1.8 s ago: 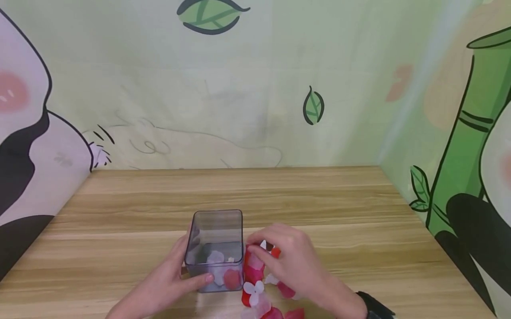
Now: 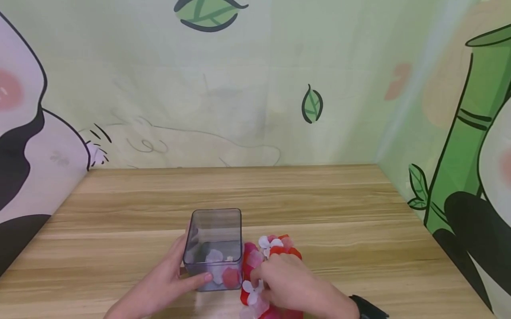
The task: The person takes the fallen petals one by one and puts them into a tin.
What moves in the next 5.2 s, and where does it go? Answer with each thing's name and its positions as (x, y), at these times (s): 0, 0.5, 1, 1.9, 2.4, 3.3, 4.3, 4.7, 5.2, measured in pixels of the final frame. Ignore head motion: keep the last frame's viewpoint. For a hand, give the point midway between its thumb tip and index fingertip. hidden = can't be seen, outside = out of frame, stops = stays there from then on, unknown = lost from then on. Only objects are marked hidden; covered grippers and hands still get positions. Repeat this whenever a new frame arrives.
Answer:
pale pink petal: (260, 306) (260, 305) (255, 294) (252, 254) (249, 244) (226, 276) stops
right hand: (253, 284) (253, 286) (257, 276) (255, 246) (253, 238) (237, 235) (279, 266) (280, 273) (280, 270)

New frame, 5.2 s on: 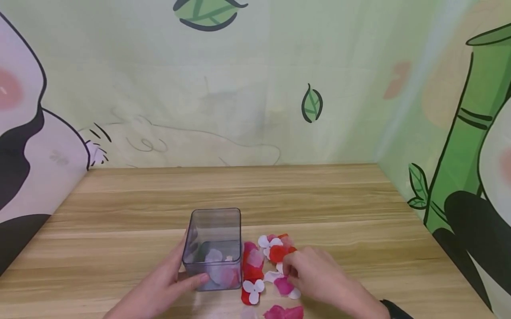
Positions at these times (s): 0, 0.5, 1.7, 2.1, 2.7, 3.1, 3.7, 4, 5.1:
magenta petal: (283, 284) (279, 265) (252, 236) (241, 238) (229, 251) (227, 280) stops
right hand: (280, 269) (277, 256) (254, 232) (245, 233) (233, 241) (236, 239) (258, 253) (257, 267) (255, 270)

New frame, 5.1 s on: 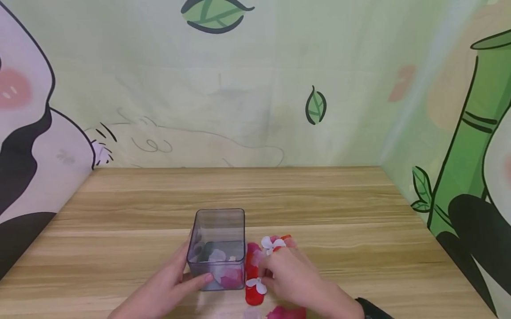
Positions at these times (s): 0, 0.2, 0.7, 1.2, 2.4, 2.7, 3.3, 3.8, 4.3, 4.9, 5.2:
white three-lobed flower petal: (257, 284) (256, 275) (254, 250) (253, 231) (218, 254) stops
right hand: (258, 270) (258, 265) (256, 246) (258, 232) (242, 237) (245, 243) (253, 280) (246, 303) (245, 307) stops

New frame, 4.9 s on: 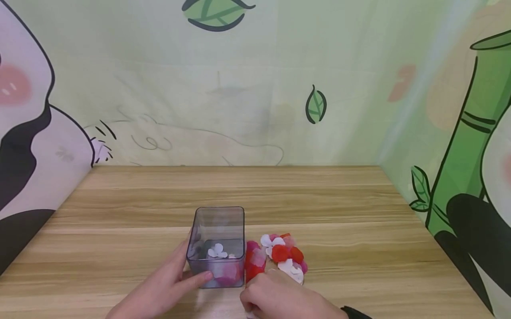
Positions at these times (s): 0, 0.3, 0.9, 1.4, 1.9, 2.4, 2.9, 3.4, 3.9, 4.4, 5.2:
pale pinkish-white petal: (250, 315) (250, 313) (250, 311) (250, 309) (260, 255) (255, 237) (245, 236) (237, 240) (206, 248) stops
right hand: (244, 305) (243, 304) (243, 304) (246, 295) (262, 254) (255, 230) (246, 231) (238, 234) (246, 234) (259, 259) (262, 305)

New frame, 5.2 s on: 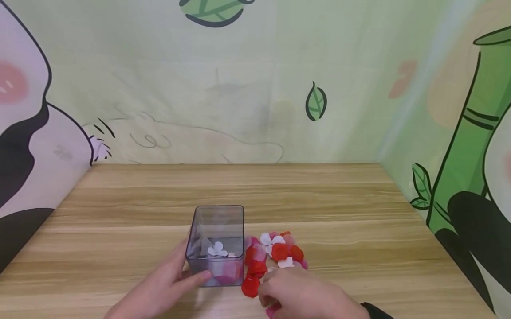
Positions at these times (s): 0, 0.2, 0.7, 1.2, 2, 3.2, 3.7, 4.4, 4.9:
deep pink petal: (272, 311) (273, 309) (273, 306) (268, 275) (261, 248) (243, 238) (235, 236) (233, 238) (234, 266)
rose pink petal: (292, 311) (291, 311) (288, 311) (276, 284) (267, 258) (253, 251) (251, 270) stops
right hand: (261, 303) (262, 304) (262, 293) (260, 264) (258, 239) (238, 228) (233, 227) (235, 226) (244, 230)

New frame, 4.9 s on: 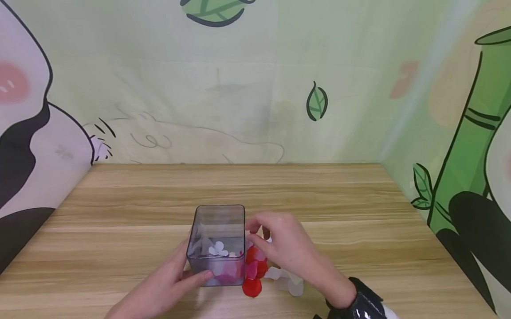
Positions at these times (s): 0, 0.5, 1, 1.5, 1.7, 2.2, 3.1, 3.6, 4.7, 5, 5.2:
rose pink petal: (252, 269) (252, 269) (252, 269) (252, 268) (253, 263) (258, 254) (247, 227) (240, 232) (234, 245) stops
right hand: (245, 230) (256, 249) (253, 263) (253, 261) (254, 256) (257, 246) (249, 228) (242, 233) (258, 222) (267, 227) (273, 235)

